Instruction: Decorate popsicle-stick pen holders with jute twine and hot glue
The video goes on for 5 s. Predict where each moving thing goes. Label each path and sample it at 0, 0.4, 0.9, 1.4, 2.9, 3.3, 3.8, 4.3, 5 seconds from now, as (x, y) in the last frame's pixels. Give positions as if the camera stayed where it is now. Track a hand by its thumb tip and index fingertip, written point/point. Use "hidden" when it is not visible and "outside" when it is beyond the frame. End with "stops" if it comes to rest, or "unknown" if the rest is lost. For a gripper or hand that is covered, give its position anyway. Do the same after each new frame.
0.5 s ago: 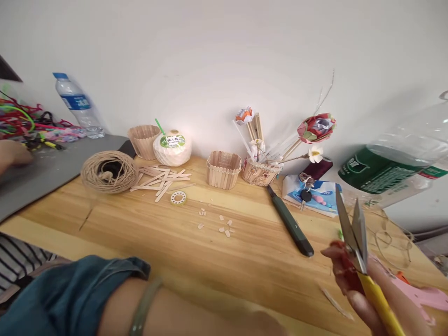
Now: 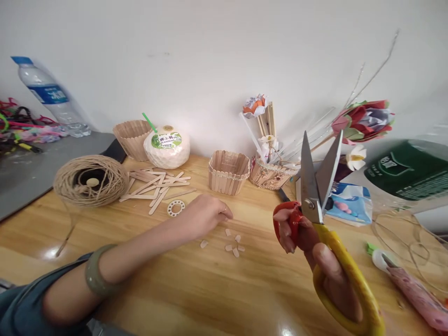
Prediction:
scissors with red and yellow handles: (313, 209) (323, 213) (317, 221) (297, 226) (298, 228) (299, 226) (299, 228) (298, 229) (313, 213)
small rounded popsicle-stick piece: (227, 232) (228, 233) (252, 215) (284, 191) (283, 194) (282, 193) (282, 193) (282, 192) (231, 236)
left hand: (224, 215)/(232, 220) (225, 226)/(230, 234) (251, 216)/(250, 217) (287, 192)/(276, 188) (286, 194)/(279, 192) (285, 194)/(279, 192) (285, 194)/(279, 193) (283, 193)/(279, 192) (226, 230)/(233, 237)
right hand: (317, 246)/(279, 223) (324, 244)/(294, 238) (309, 243)/(285, 226) (302, 252)/(274, 239) (298, 248)/(296, 252) (299, 249)/(301, 253) (294, 247)/(303, 254) (291, 245)/(303, 257) (308, 228)/(308, 252)

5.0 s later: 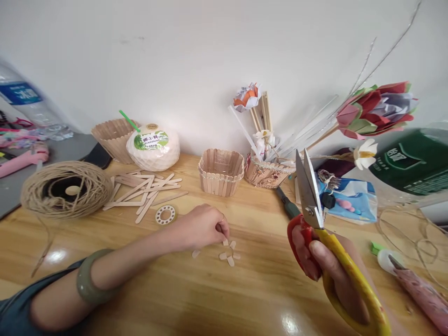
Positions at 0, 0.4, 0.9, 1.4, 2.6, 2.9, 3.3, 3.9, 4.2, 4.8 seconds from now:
scissors with red and yellow handles: (314, 218) (315, 219) (312, 218) (309, 219) (307, 219) (303, 218) (305, 218) (304, 220) (306, 223) (304, 225)
small rounded popsicle-stick piece: (196, 253) (196, 253) (196, 253) (196, 253) (196, 253) (196, 253) (195, 252) (195, 253) (200, 256) (217, 245)
left hand: (219, 237)/(227, 243) (218, 229)/(227, 235) (219, 229)/(227, 242) (228, 226)/(242, 235) (233, 228)/(232, 231) (221, 214)/(217, 217) (198, 246)/(203, 245) (190, 250)/(198, 252) (196, 254)/(199, 262) (211, 242)/(217, 246)
right hand: (309, 238)/(309, 263) (310, 239)/(311, 264) (307, 238)/(307, 264) (304, 239)/(308, 264) (293, 239)/(301, 259) (287, 233)/(292, 255) (288, 237)/(299, 260) (291, 237)/(297, 257) (289, 241)/(299, 260) (288, 245)/(305, 265)

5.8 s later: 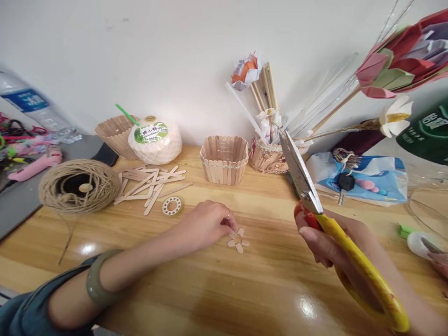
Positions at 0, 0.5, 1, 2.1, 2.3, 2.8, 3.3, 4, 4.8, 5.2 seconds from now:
scissors with red and yellow handles: (313, 205) (318, 203) (320, 203) (293, 205) (284, 207) (280, 205) stops
left hand: (229, 228)/(236, 233) (221, 203)/(231, 207) (229, 212)/(234, 217) (229, 207)/(233, 206) (237, 206)/(239, 208) (266, 222)/(265, 230) (286, 239)/(279, 246) (283, 240)/(276, 247) (321, 250)/(316, 248) (290, 230)/(302, 246)
right hand: (292, 221)/(315, 244) (297, 221)/(318, 246) (294, 219)/(322, 243) (286, 219)/(301, 233) (289, 223)/(301, 237) (297, 226)/(298, 216) (298, 248)/(282, 248) (299, 246)/(292, 256) (300, 241)/(297, 269) (291, 234)/(304, 271)

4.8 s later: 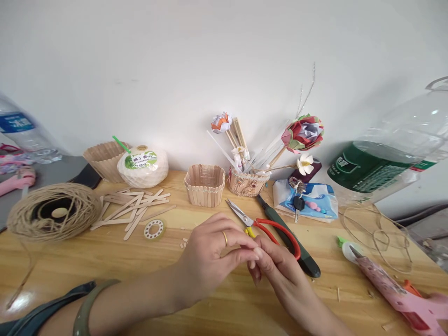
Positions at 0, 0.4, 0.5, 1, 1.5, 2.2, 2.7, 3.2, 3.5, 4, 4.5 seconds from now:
left hand: (261, 251)/(261, 250) (247, 240)/(256, 252) (244, 239)/(252, 252) (248, 236)/(253, 250) (247, 239)/(251, 248) (233, 218)/(226, 240) (255, 243)/(262, 250) (252, 246)/(242, 255) (263, 237)/(248, 258) (228, 207)/(232, 217) (166, 221)/(189, 218)
right hand: (253, 247)/(255, 273) (250, 244)/(259, 274) (248, 244)/(259, 275) (249, 239)/(251, 269) (248, 242)/(255, 274) (251, 238)/(258, 270) (255, 250)/(277, 283) (245, 241)/(250, 272) (249, 233)/(253, 265) (251, 233)/(252, 248) (253, 230)/(258, 254)

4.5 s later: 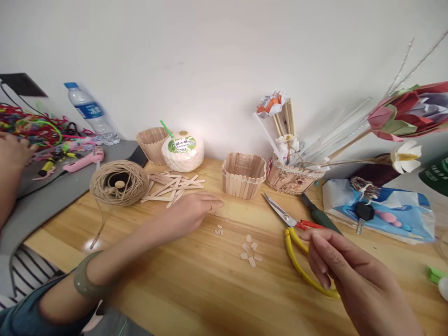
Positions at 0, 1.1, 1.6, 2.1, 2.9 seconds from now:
left hand: (204, 206)/(226, 207) (209, 267)/(230, 232) (208, 248)/(230, 231) (207, 215)/(221, 210) (240, 185)/(247, 183)

